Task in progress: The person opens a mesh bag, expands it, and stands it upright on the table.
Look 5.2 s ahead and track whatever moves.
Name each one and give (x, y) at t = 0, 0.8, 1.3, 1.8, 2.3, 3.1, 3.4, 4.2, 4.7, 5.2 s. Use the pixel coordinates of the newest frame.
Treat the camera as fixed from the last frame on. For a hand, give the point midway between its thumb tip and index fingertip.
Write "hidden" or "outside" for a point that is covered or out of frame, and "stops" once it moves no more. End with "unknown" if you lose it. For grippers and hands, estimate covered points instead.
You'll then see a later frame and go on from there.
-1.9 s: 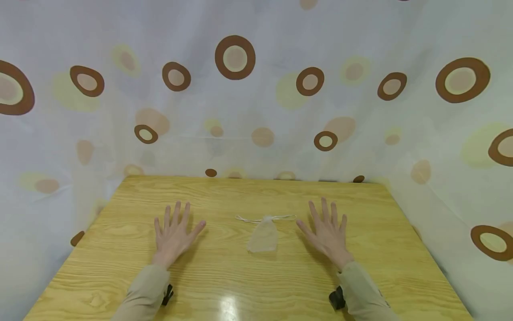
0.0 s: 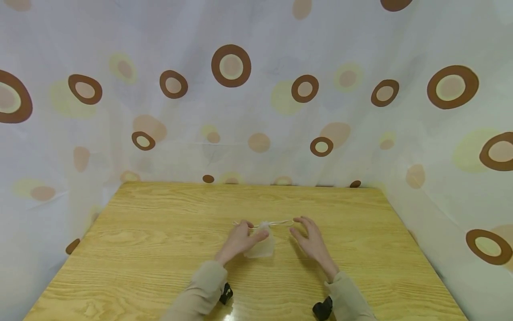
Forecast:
right hand: (297, 222) (293, 222) (281, 220) (275, 228) (275, 231) (274, 232) (274, 228) (273, 222) (275, 224) (278, 224)

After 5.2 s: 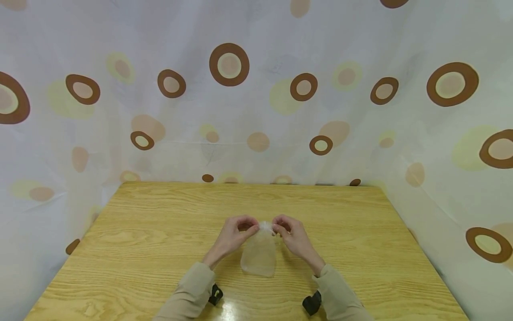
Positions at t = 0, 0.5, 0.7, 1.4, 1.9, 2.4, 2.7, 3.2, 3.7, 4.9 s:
translucent white mesh drawstring bag: (260, 251) (261, 251) (267, 255) (264, 255) (258, 252) (263, 253) (259, 256) (264, 258) (262, 256) (256, 263)

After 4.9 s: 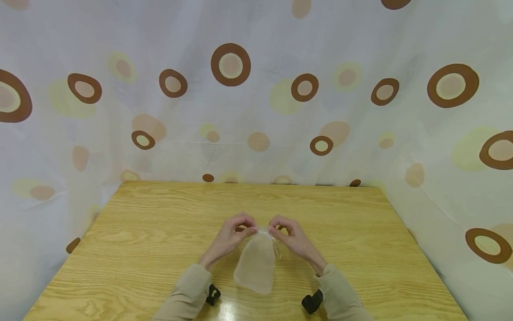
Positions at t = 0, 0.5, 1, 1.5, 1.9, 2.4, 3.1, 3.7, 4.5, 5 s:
translucent white mesh drawstring bag: (256, 263) (262, 262) (270, 266) (263, 265) (255, 268) (256, 272) (264, 272) (255, 271) stops
left hand: (263, 227) (264, 230) (263, 234) (263, 231) (262, 230) (261, 231) (263, 239) (256, 237) (254, 229) (254, 232)
right hand: (274, 228) (274, 227) (275, 228) (273, 234) (272, 240) (273, 240) stops

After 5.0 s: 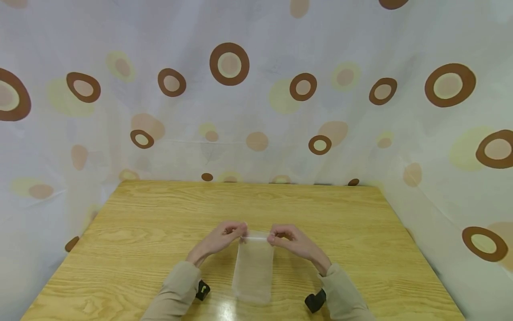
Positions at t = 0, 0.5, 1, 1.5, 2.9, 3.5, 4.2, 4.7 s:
translucent white mesh drawstring bag: (254, 267) (259, 265) (258, 229) (259, 224) (255, 239) (258, 246) (262, 250) (265, 255)
left hand: (253, 231) (256, 235) (249, 218) (250, 214) (261, 219) (262, 225) (264, 229) (266, 229)
right hand: (275, 239) (274, 236) (277, 230) (280, 234) (275, 228) stops

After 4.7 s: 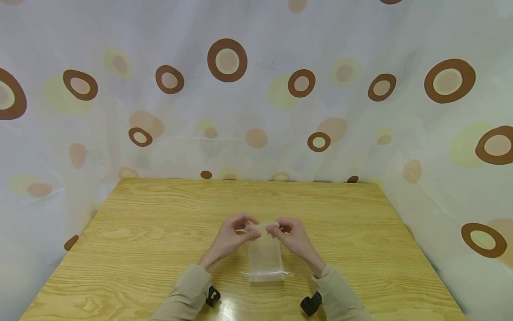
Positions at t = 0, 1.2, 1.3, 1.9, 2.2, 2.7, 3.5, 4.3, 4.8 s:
translucent white mesh drawstring bag: (265, 252) (264, 251) (263, 251) (259, 250) (265, 250) (266, 249) (259, 244) (262, 241) (262, 241)

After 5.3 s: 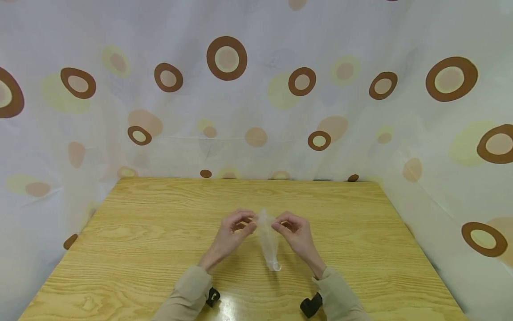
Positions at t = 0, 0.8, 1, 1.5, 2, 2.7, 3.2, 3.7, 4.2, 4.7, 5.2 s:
translucent white mesh drawstring bag: (269, 240) (263, 241) (261, 240) (262, 241) (265, 243) (269, 246) (263, 245) (260, 247) (258, 247) (251, 247) (248, 246)

